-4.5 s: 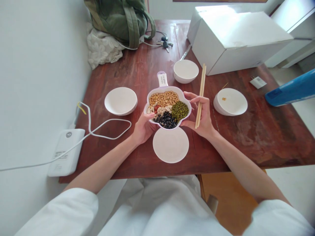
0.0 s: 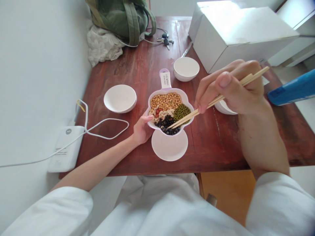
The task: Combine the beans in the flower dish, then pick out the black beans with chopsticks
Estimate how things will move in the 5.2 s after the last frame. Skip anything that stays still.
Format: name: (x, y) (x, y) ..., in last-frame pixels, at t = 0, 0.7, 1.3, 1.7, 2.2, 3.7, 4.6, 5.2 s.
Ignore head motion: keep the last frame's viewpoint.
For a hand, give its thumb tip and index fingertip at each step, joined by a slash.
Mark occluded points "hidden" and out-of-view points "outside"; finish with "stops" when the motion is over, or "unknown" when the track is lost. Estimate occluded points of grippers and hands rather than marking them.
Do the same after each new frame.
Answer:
pair of wooden chopsticks: (219, 99) (227, 101) (230, 104) (246, 98) (231, 104) (229, 101) (207, 114) (211, 117)
right hand: (217, 79)/(202, 112) (227, 81)/(208, 119) (227, 87)/(207, 118) (251, 71)/(222, 111) (213, 97)/(211, 119) (267, 71)/(224, 108) (249, 102)/(211, 115) (247, 102)/(212, 119)

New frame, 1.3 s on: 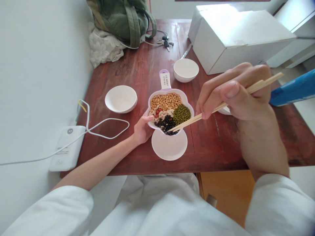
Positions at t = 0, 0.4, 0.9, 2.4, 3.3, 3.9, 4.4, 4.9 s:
pair of wooden chopsticks: (225, 104) (240, 97) (227, 103) (225, 101) (206, 114) (210, 117) stops
right hand: (222, 88)/(205, 117) (243, 72)/(219, 110) (209, 97)/(208, 118) (259, 72)/(221, 108) (246, 102)/(209, 115) (244, 102)/(210, 119) (241, 102)/(208, 119) (234, 104)/(208, 121)

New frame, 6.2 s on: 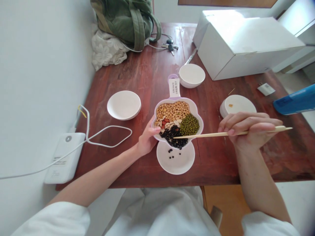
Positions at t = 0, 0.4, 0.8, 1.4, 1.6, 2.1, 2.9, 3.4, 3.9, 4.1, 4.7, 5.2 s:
pair of wooden chopsticks: (232, 134) (232, 134) (231, 134) (229, 134) (229, 133) (227, 133) (230, 133) (231, 132) (236, 128) (230, 129) (227, 133) (229, 133)
right hand: (269, 126)/(230, 136) (267, 130)/(228, 135) (261, 137)/(226, 138) (259, 131)/(225, 137) (261, 131)/(224, 136) (256, 127)/(222, 134) (263, 125)/(228, 135) (272, 122)/(234, 134) (265, 127)/(229, 128) (257, 128)/(228, 128) (255, 131)/(222, 134) (256, 128)/(224, 135)

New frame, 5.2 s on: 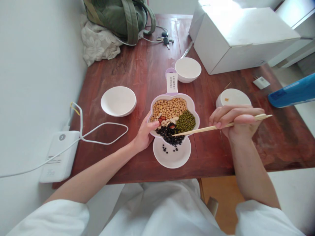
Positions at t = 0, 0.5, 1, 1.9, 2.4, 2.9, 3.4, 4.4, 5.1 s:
right hand: (248, 120)/(218, 129) (246, 119)/(217, 128) (242, 119)/(216, 128) (248, 115)/(220, 127) (250, 115)/(221, 128) (257, 114)/(224, 128) (254, 115)/(223, 128) (253, 115)/(222, 124) (242, 118)/(216, 126)

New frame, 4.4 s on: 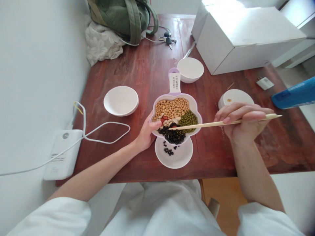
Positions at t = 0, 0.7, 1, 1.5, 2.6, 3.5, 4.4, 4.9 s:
right hand: (259, 115)/(225, 124) (247, 119)/(220, 126) (250, 120)/(222, 128) (248, 118)/(220, 127) (258, 117)/(225, 129) (253, 123)/(222, 130) (258, 121)/(222, 130) (249, 120)/(221, 128)

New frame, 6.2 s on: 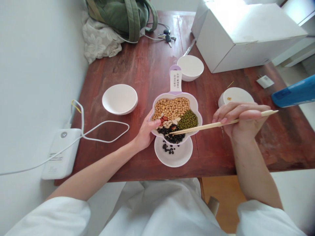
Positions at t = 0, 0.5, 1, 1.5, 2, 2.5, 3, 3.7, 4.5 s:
pair of wooden chopsticks: (224, 123) (225, 124) (223, 124) (218, 124) (216, 124) (218, 124) (219, 124) (217, 124) (217, 122)
right hand: (256, 114)/(223, 125) (255, 115)/(223, 127) (250, 115)/(220, 126) (248, 111)/(218, 123) (248, 110)/(218, 123) (249, 111)/(219, 124) (253, 109)/(221, 124) (251, 107)/(220, 123) (250, 106)/(221, 123)

